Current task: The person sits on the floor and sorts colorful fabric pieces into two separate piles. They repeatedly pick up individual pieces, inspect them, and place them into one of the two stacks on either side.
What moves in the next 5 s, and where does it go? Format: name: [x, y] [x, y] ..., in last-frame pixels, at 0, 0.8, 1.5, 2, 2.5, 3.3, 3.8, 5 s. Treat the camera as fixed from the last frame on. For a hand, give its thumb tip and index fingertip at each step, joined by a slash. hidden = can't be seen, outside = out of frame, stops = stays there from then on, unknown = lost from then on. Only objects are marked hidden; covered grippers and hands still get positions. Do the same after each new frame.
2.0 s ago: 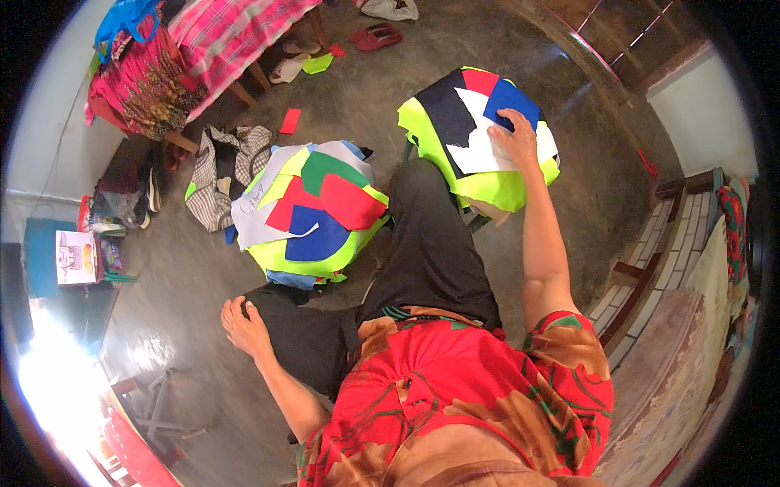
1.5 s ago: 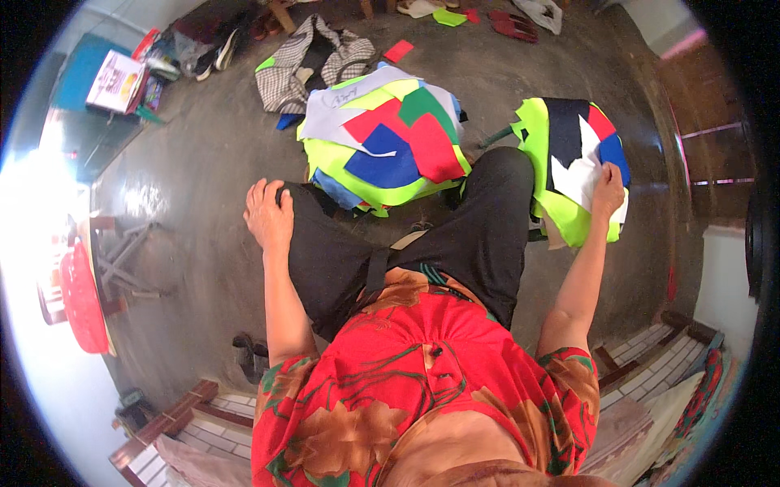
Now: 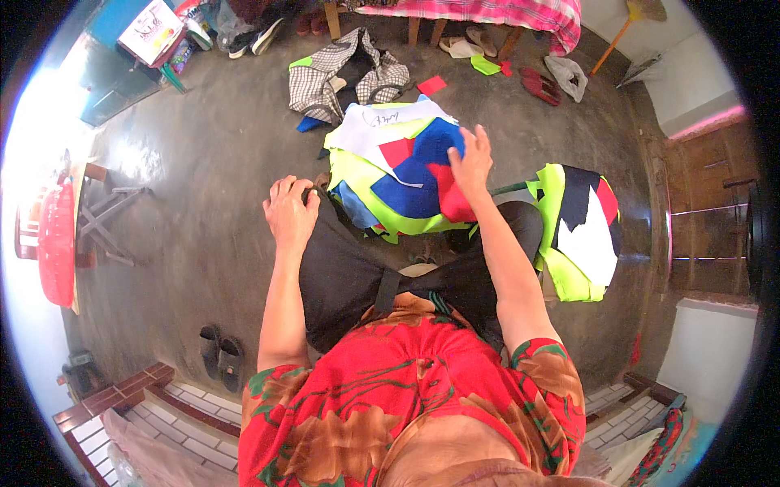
left hand: [312, 194]/[306, 187] [315, 193]/[310, 185] [315, 191]/[310, 184] [315, 194]/[310, 188] [476, 467]/[495, 453] [497, 468]/[510, 443] [492, 475]/[508, 444] [499, 481]/[511, 446]
right hand: [452, 150]/[464, 128] [420, 145]/[430, 132] [435, 127]/[433, 125] [479, 187]/[480, 180] [461, 203]/[464, 193] stops

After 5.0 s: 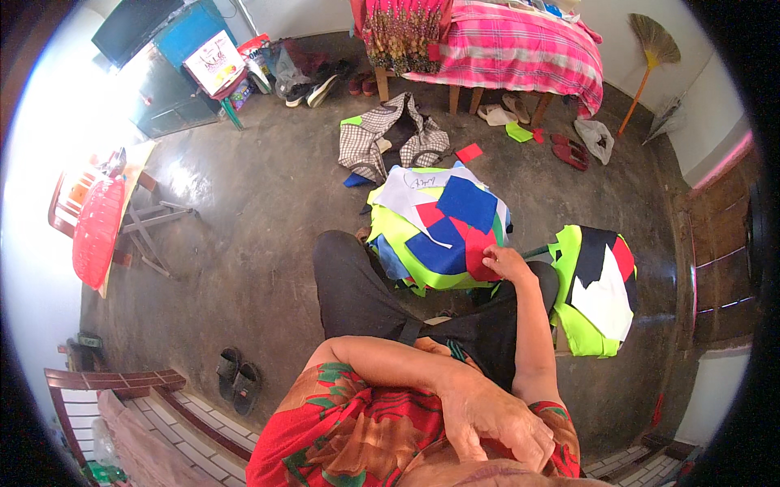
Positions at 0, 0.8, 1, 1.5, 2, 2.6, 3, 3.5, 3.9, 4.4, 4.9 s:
left hand: outside/[500, 463] [502, 482]/[496, 469] outside/[498, 477] outside/[503, 473] outside/[513, 470] outside/[530, 484] outside/[536, 484] outside/[531, 473] [532, 290]/[532, 294] [471, 211]/[491, 208] [346, 239]/[340, 226]

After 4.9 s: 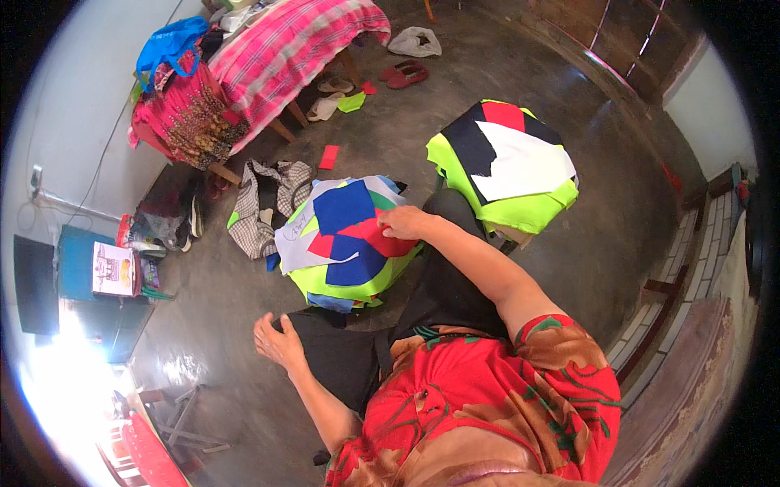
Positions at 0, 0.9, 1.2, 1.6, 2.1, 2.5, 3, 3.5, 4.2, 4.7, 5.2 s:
white fabric piece: [522, 164] [526, 161] [525, 162] [527, 159] [451, 185] [352, 271] [354, 267] [349, 253] [350, 256] [347, 253] [356, 250]
left hand: [286, 322]/[273, 318] [293, 327]/[278, 321] [293, 328]/[278, 322] [294, 327]/[278, 320] [294, 327]/[280, 320] [358, 304]/[359, 293] [355, 295]/[347, 282] [334, 285]/[308, 266] [331, 288]/[310, 278] [333, 276]/[318, 265] [342, 245]/[330, 230]
right hand: [386, 236]/[383, 227] [503, 193]/[506, 177] [507, 200]/[510, 182] [507, 199]/[511, 184] [457, 179]/[463, 169] [366, 255]/[353, 249] [376, 225]/[375, 221] [389, 223]/[387, 212] [393, 231]/[393, 203] [387, 274]/[373, 257] [384, 272]/[371, 256]

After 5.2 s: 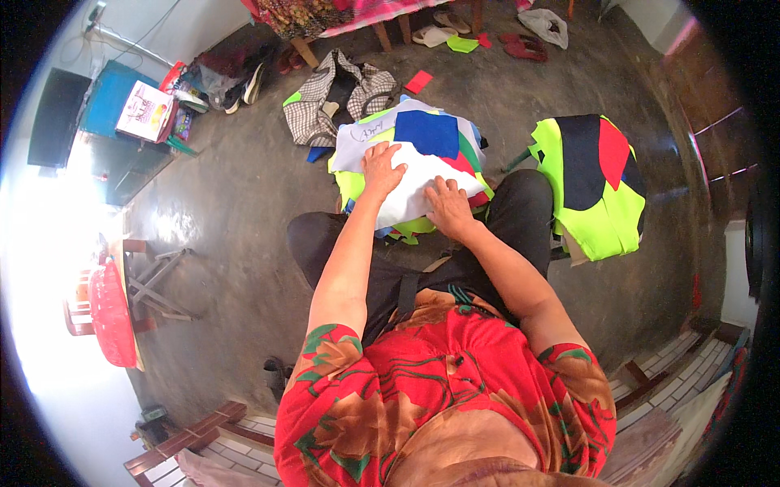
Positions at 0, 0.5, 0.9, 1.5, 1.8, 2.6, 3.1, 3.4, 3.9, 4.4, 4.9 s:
red fabric piece: [613, 151] [613, 151] [613, 151] [613, 151] [611, 147] [441, 186] [386, 192] [348, 154] [356, 174] stops
left hand: [404, 169]/[399, 149] [397, 198]/[392, 171] [402, 215]/[400, 188] unknown
right hand: [433, 215]/[429, 193] [431, 211]/[428, 193] [425, 219]/[424, 195] [595, 177]/[605, 166] [602, 174]/[606, 173] [473, 189]/[462, 184] [442, 208]/[438, 214] [434, 217]/[432, 223] [434, 217]/[432, 224] [432, 222]/[430, 224] [424, 222]/[421, 224]

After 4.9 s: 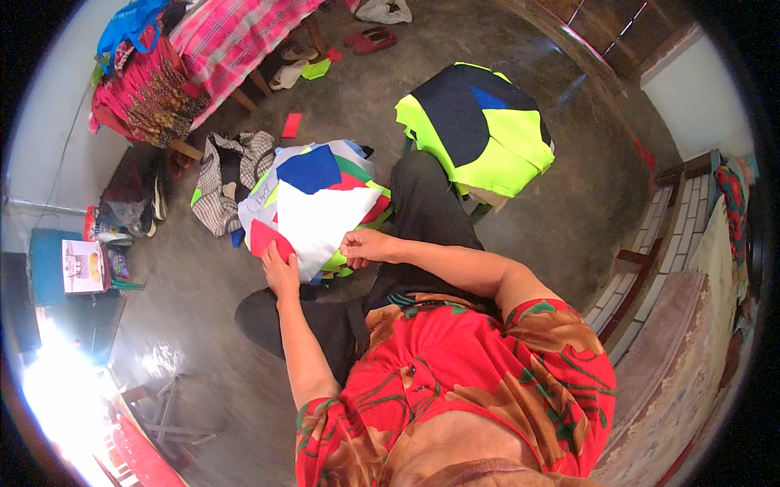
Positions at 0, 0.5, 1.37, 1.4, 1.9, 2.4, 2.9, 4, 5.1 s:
dark navy fabric piece: [453, 114] [453, 114] [423, 109] [420, 111] [346, 127] [330, 179] [336, 195] [329, 189] [329, 189]
neon yellow fabric piece: [517, 134] [517, 134] [517, 134] [517, 134] [517, 134] [517, 134] [517, 134] [517, 134] [493, 135]
left hand: [292, 255]/[272, 241] [293, 255]/[272, 241] [299, 252]/[277, 237] [299, 252]/[277, 238] [301, 250]/[278, 237] [301, 252]/[278, 238] [296, 251]/[272, 238] [337, 258]/[333, 232] [344, 252]/[337, 228]
right hand: [342, 252]/[343, 254] [467, 159]/[462, 141] [437, 102]/[427, 101] [428, 103]/[419, 101] [338, 82]/[334, 86] [352, 216]/[347, 212] [358, 247]/[359, 238] [375, 193]/[369, 180] [485, 110]/[487, 107]

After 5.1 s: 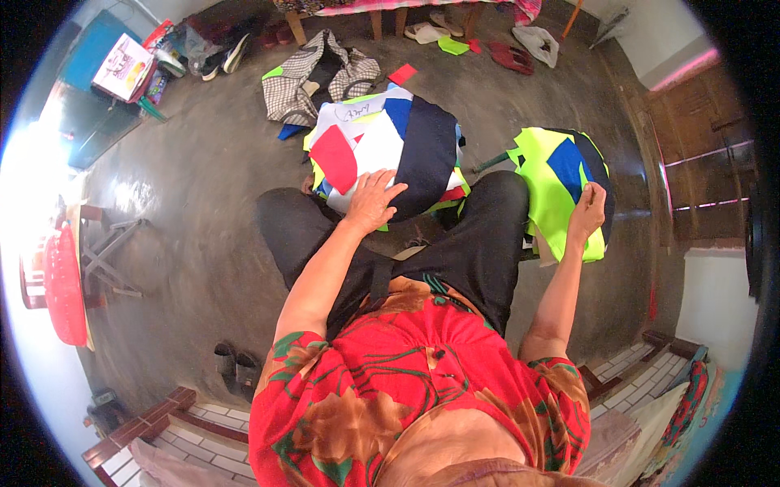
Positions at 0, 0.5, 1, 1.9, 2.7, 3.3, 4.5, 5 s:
neon yellow fabric piece: [576, 207] [417, 224] [407, 218] [382, 188] [384, 185] [376, 184] stops
blue fabric piece: [568, 167] [568, 167] [568, 167] [568, 167] [568, 167] [574, 167] [429, 210] [427, 214]
left hand: [393, 209]/[404, 185] [396, 198]/[407, 193] [401, 205]/[402, 198] [358, 177]/[343, 161] [383, 194]/[378, 172] [383, 196]/[377, 174] [423, 221]/[409, 185] [414, 207]/[414, 200]
right hand: [585, 185]/[588, 184] [421, 194]/[421, 198] [416, 201]/[416, 200] [432, 185]/[434, 181] [441, 188]/[443, 183] [555, 183]/[560, 175] [434, 184]/[433, 185] [431, 185]/[431, 185]

